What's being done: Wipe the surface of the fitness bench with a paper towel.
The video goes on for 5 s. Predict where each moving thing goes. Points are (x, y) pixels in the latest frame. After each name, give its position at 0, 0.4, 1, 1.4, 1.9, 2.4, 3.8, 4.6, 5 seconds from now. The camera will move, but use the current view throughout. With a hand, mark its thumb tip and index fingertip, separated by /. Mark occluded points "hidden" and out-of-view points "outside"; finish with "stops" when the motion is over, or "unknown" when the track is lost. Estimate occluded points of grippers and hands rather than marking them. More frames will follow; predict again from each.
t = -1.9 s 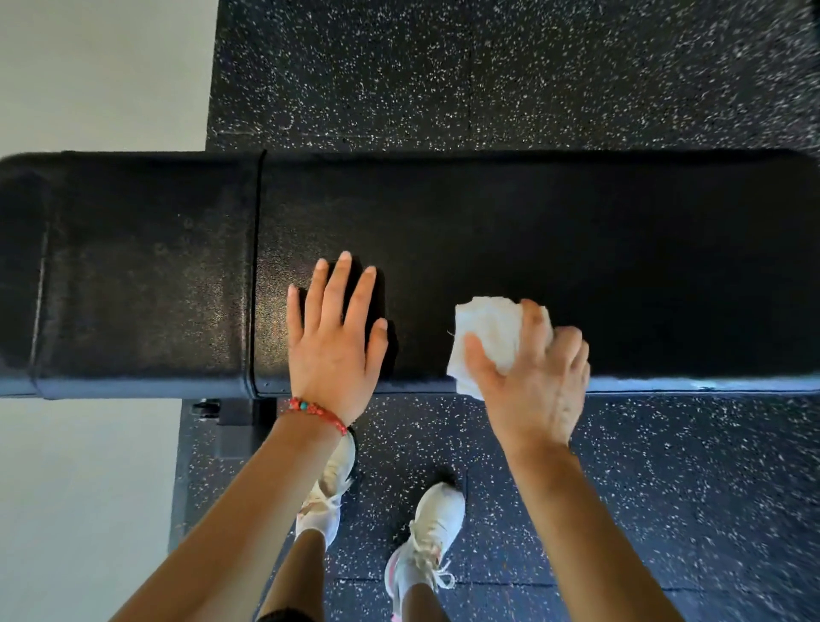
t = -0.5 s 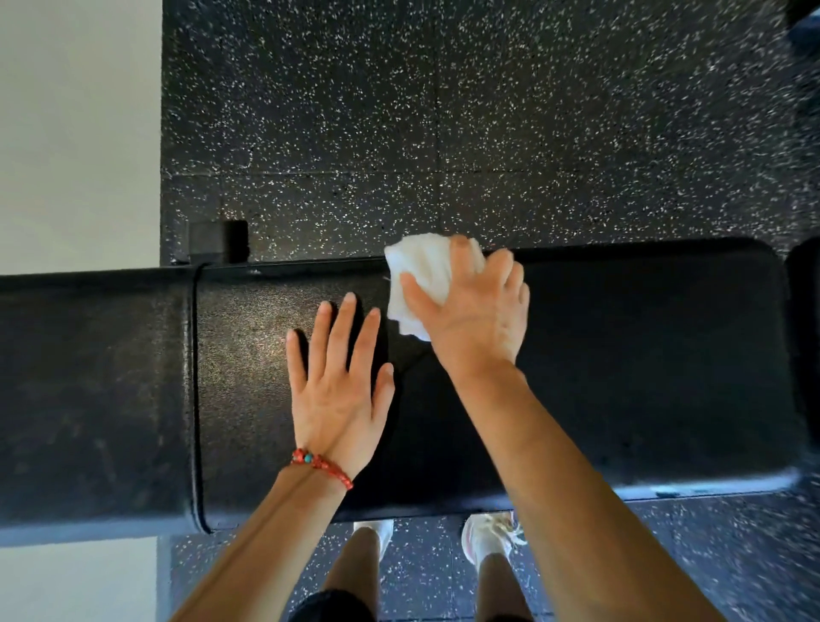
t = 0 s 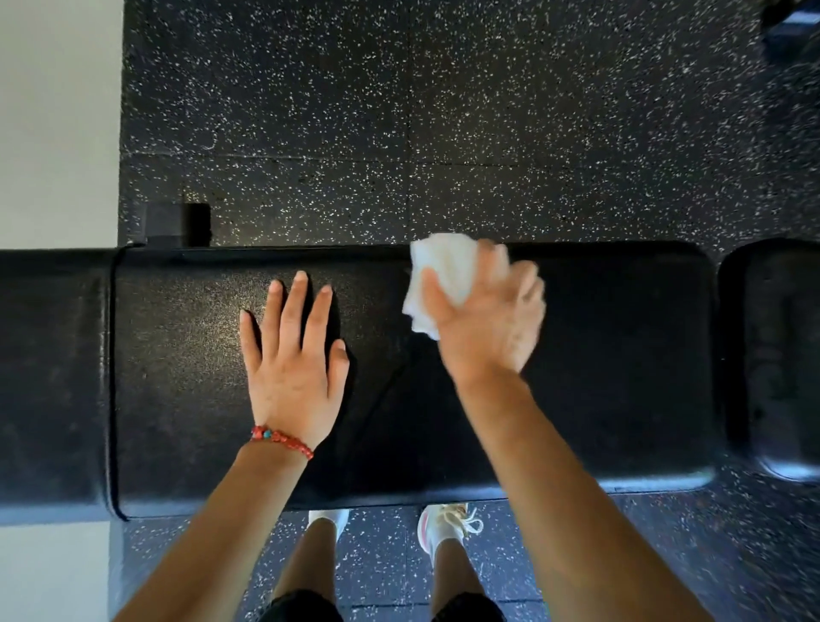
folded white paper towel: (450, 282) (540, 319) (554, 401) (428, 459) (607, 454) (585, 391) (685, 292) (799, 423) (778, 317)
left hand: (335, 335)/(319, 286) (341, 365)/(329, 316) (348, 425)/(338, 372) (369, 448)/(356, 394) (423, 454)/(403, 400) (493, 378)/(477, 328) (580, 373)/(571, 321) (683, 403)/(657, 352) (688, 363)/(671, 314)
right hand: (428, 271)/(486, 255) (525, 306)/(582, 295) (534, 392)/(591, 371) (413, 458)/(460, 414) (591, 446)/(635, 418) (570, 381)/(621, 357) (682, 275)/(719, 263) (781, 412)/outside (762, 304)/outside

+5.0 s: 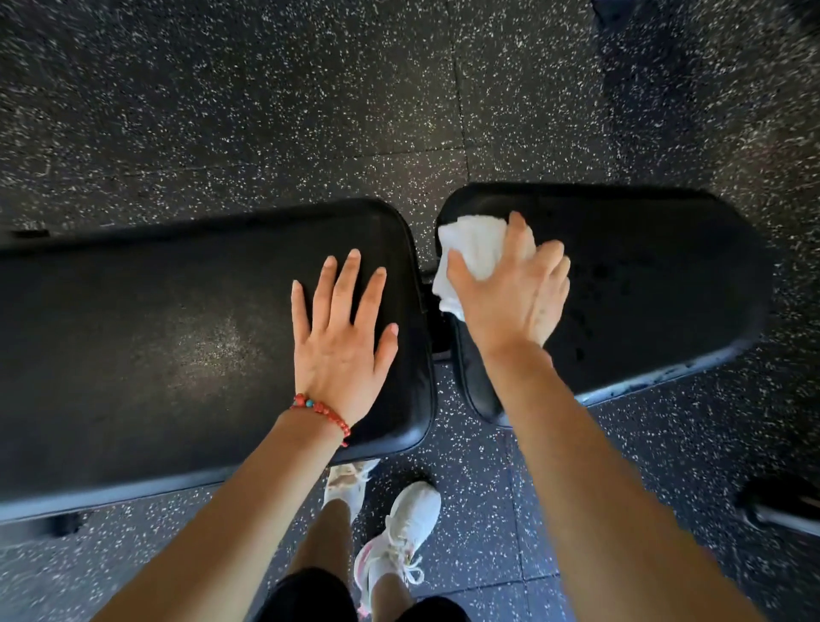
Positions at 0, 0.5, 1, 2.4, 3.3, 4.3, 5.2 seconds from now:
folded white paper towel: (479, 263) (504, 308) (594, 212) (636, 279) (643, 350) (729, 280) outside
left hand: (386, 320)/(372, 273) (413, 300)/(400, 249) (470, 290)/(450, 245) (493, 291)/(485, 246) (548, 317)/(559, 271) (605, 309)/(597, 267) outside
right hand: (454, 251)/(519, 215) (485, 292)/(539, 270) (578, 197)/(632, 174) (624, 261)/(668, 257) (642, 325)/(689, 328) (723, 258)/(763, 258) outside

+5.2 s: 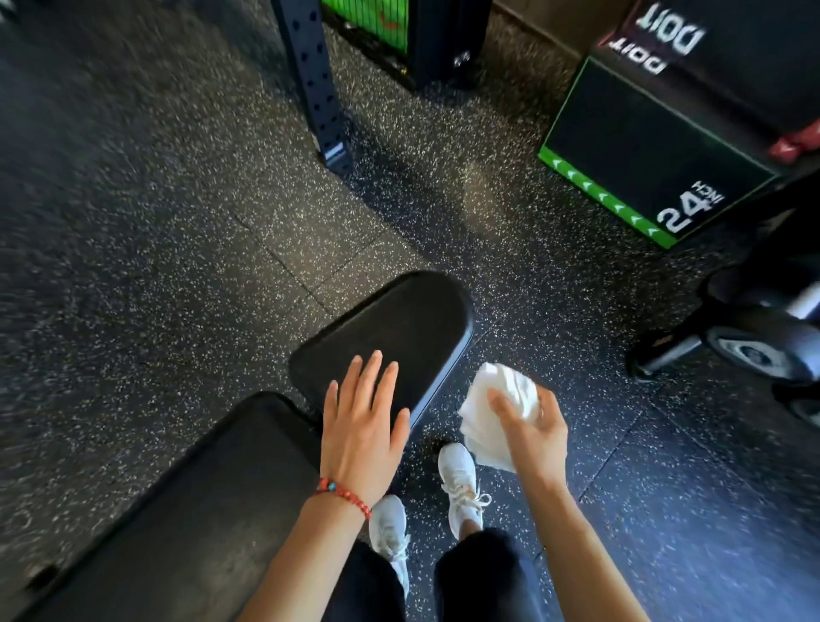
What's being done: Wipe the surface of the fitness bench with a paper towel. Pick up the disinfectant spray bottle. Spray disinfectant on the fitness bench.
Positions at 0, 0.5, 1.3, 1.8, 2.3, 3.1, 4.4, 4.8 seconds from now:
folded white paper towel: (497, 414) (702, 438) outside outside outside outside outside outside
left hand: (402, 406)/(389, 373) (551, 380)/(524, 340) outside/(776, 101) outside outside outside outside outside
right hand: (494, 391)/(509, 384) (709, 404)/(721, 396) outside outside outside outside outside outside

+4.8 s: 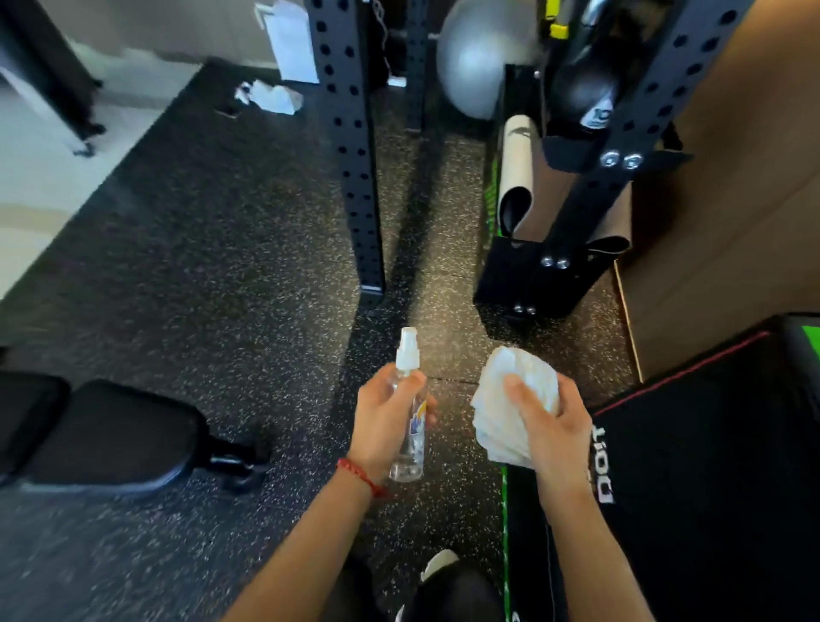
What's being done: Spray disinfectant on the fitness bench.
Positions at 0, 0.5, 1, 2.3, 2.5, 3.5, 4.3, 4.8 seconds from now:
folded white paper towel: (514, 405) (209, 396) (91, 367) (68, 379) (68, 381) outside outside outside
small clear spray bottle: (409, 408) (112, 444) outside (40, 461) (36, 467) outside outside outside
left hand: (420, 374)/(423, 383) (104, 404)/(108, 413) outside outside/(32, 440) outside/(28, 446) outside outside outside
right hand: (510, 375)/(524, 369) (198, 373)/(214, 358) (69, 354)/(85, 340) (49, 376)/(59, 366) (50, 377)/(60, 368) outside outside outside

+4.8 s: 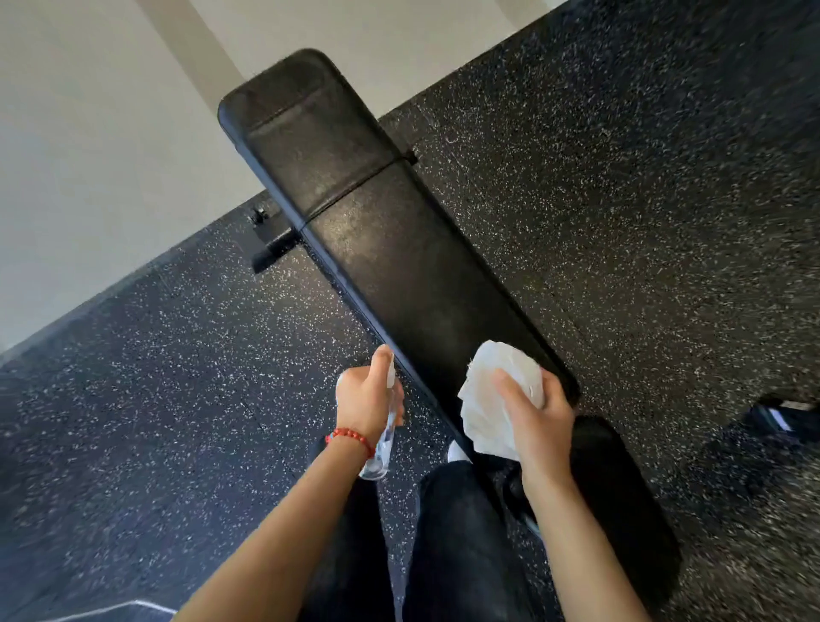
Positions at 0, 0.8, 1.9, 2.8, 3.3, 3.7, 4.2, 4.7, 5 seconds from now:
folded white paper towel: (500, 399) (380, 222) (49, 108) outside outside outside outside outside outside
small clear spray bottle: (382, 422) (272, 252) outside outside outside outside outside outside outside
left hand: (385, 346)/(398, 403) (263, 165)/(292, 244) outside outside outside outside outside outside outside
right hand: (500, 371)/(515, 361) (374, 194)/(392, 189) (24, 84)/(46, 66) outside outside outside outside outside outside

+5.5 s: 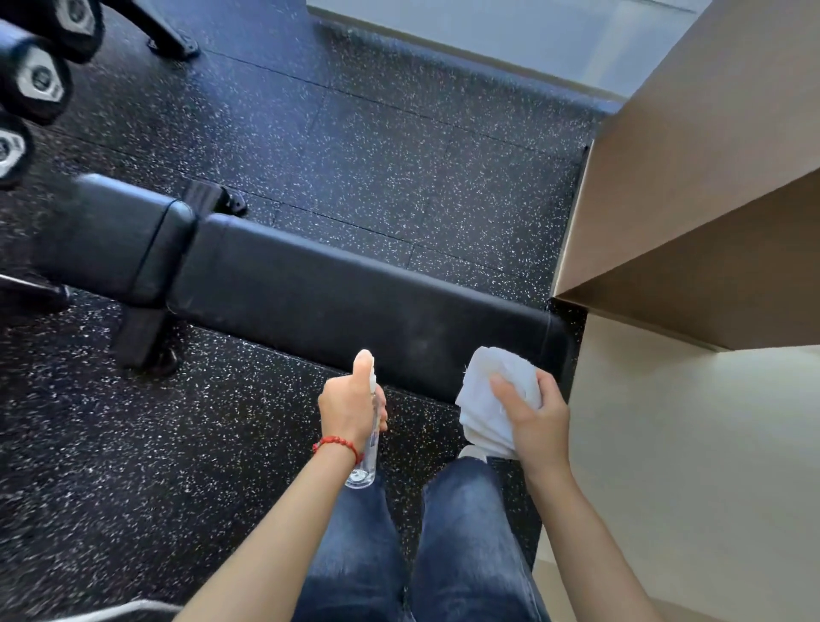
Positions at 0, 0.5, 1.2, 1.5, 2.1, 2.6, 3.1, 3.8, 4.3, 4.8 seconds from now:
folded white paper towel: (497, 400) (338, 328) (175, 207) (96, 198) outside outside outside outside outside outside
small clear spray bottle: (366, 430) (206, 378) (67, 291) outside outside outside outside outside outside outside
left hand: (366, 350)/(384, 406) (203, 303)/(222, 354) (40, 226)/(87, 267) outside outside outside outside outside outside outside
right hand: (489, 374)/(508, 364) (329, 304)/(348, 293) (152, 186)/(177, 181) (87, 182)/(96, 166) outside outside outside outside outside outside

